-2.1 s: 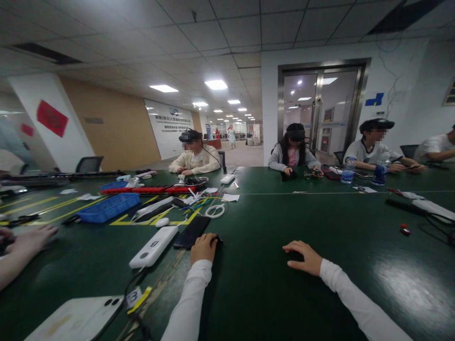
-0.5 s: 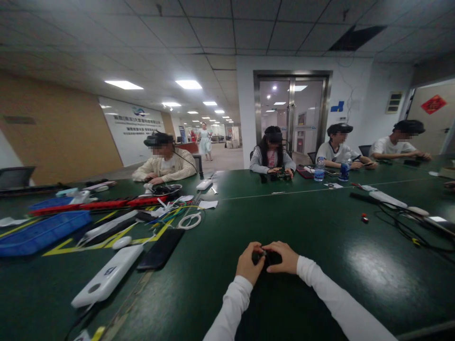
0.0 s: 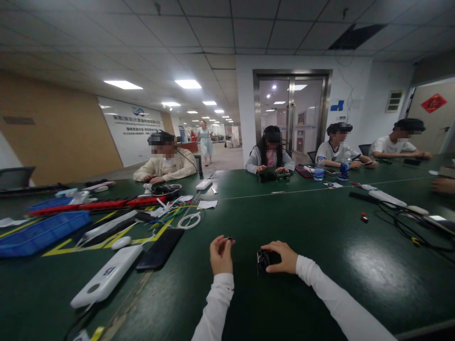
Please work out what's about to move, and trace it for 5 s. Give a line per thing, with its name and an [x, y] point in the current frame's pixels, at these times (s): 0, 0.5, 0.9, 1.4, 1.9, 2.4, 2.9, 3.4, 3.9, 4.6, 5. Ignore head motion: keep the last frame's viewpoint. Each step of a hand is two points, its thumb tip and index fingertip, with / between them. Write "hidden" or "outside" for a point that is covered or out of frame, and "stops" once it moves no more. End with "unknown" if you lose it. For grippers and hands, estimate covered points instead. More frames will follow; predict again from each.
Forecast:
small black camera: [269, 259] [257, 259] [224, 260] [186, 261] [185, 260] [186, 260] [186, 260] stops
left hand: [229, 240]/[224, 237] [251, 258]/[258, 247] [191, 256]/[194, 245] [181, 257]/[181, 250] [182, 258]/[183, 251] stops

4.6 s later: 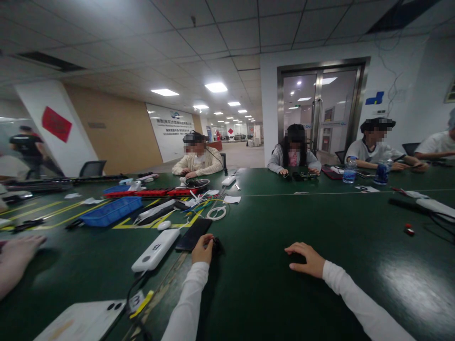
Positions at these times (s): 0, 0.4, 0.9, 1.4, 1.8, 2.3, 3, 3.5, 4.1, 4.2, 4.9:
small black camera: [215, 244] [218, 245] [219, 245] [219, 244] [220, 245] [221, 245] [290, 253] [293, 253] [294, 254] [292, 256] [211, 249]
left hand: [213, 240]/[213, 236] [215, 240]/[214, 237] [218, 240]/[217, 238] [220, 240]/[218, 239] [220, 240]/[220, 240] [220, 240]/[219, 241] [280, 253]/[284, 247] [282, 248]/[284, 240] [281, 253]/[285, 241] [281, 257]/[287, 245] [207, 240]/[206, 231]

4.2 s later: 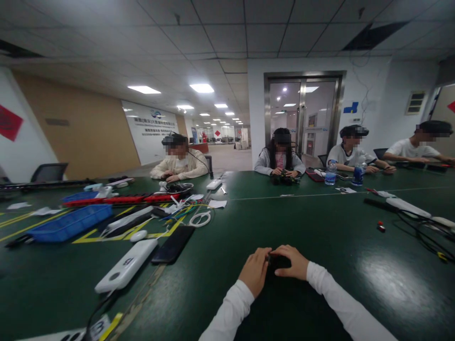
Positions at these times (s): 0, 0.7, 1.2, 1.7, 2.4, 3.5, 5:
small black camera: [278, 262] [193, 261] [193, 258] [194, 261] [194, 260] [195, 259] [279, 261]
left hand: [267, 265]/[273, 252] [189, 252]/[187, 242] [193, 254]/[190, 246] [190, 254]/[187, 247] [192, 254]/[189, 248] [194, 253]/[192, 248] [272, 263]/[274, 252]

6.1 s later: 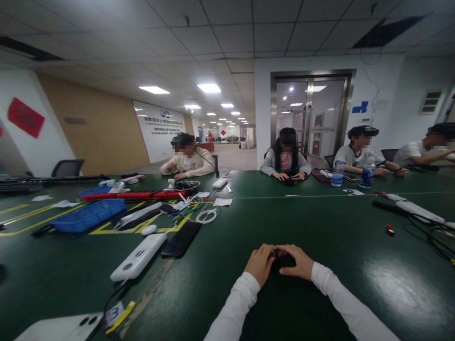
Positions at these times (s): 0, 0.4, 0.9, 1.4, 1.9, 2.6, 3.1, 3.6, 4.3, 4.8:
small black camera: [278, 260] [213, 251] [208, 249] [209, 248] [210, 250] [258, 255] [285, 256] [283, 256] [285, 257] [204, 252]
left hand: [271, 259]/[277, 250] [213, 246]/[214, 237] [206, 245]/[204, 237] [208, 245]/[207, 237] [211, 247]/[211, 239] [258, 252]/[262, 243] [277, 256]/[281, 247] [253, 236]/[248, 227] [274, 257]/[282, 247] [203, 248]/[205, 238]

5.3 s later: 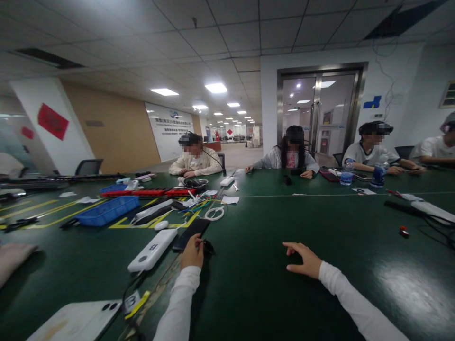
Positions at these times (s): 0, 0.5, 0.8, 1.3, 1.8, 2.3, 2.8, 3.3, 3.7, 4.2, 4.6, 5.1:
small black camera: [208, 248] [208, 247] [209, 248] [209, 247] [208, 245] [205, 244] [233, 240] [278, 237] [278, 242] [280, 244] [279, 244] [282, 247]
left hand: [202, 243]/[201, 234] [204, 242]/[201, 235] [204, 242]/[202, 235] [206, 242]/[204, 240] [206, 240]/[202, 242] [203, 239]/[200, 241] [235, 236]/[236, 236] [277, 235]/[279, 235] [274, 241]/[278, 239] [272, 245]/[277, 235] [274, 243]/[275, 234] [237, 228]/[234, 224]
right hand: [290, 267]/[285, 244] [289, 267]/[284, 247] [291, 267]/[286, 248] [290, 267]/[285, 250] [289, 266]/[284, 250] [286, 260]/[283, 246] [283, 255]/[280, 244] [283, 247]/[279, 235] [281, 252]/[278, 233] [278, 259]/[277, 232] stops

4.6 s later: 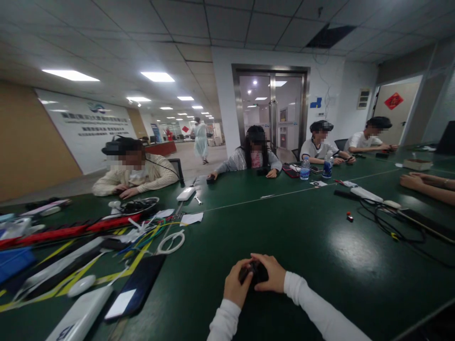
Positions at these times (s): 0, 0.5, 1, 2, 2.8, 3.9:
small black camera: [257, 273] [260, 276] [232, 276] [172, 298] [164, 303] [168, 295]
left hand: [251, 274]/[251, 262] [204, 268]/[200, 263] [230, 278]/[235, 264] [166, 297]/[163, 287] [156, 301]/[156, 294] [163, 291]/[161, 290]
right hand: [258, 292]/[253, 255] [260, 292]/[255, 255] [261, 273]/[258, 252] [266, 278]/[261, 261] [264, 281]/[259, 266] [262, 281]/[257, 267]

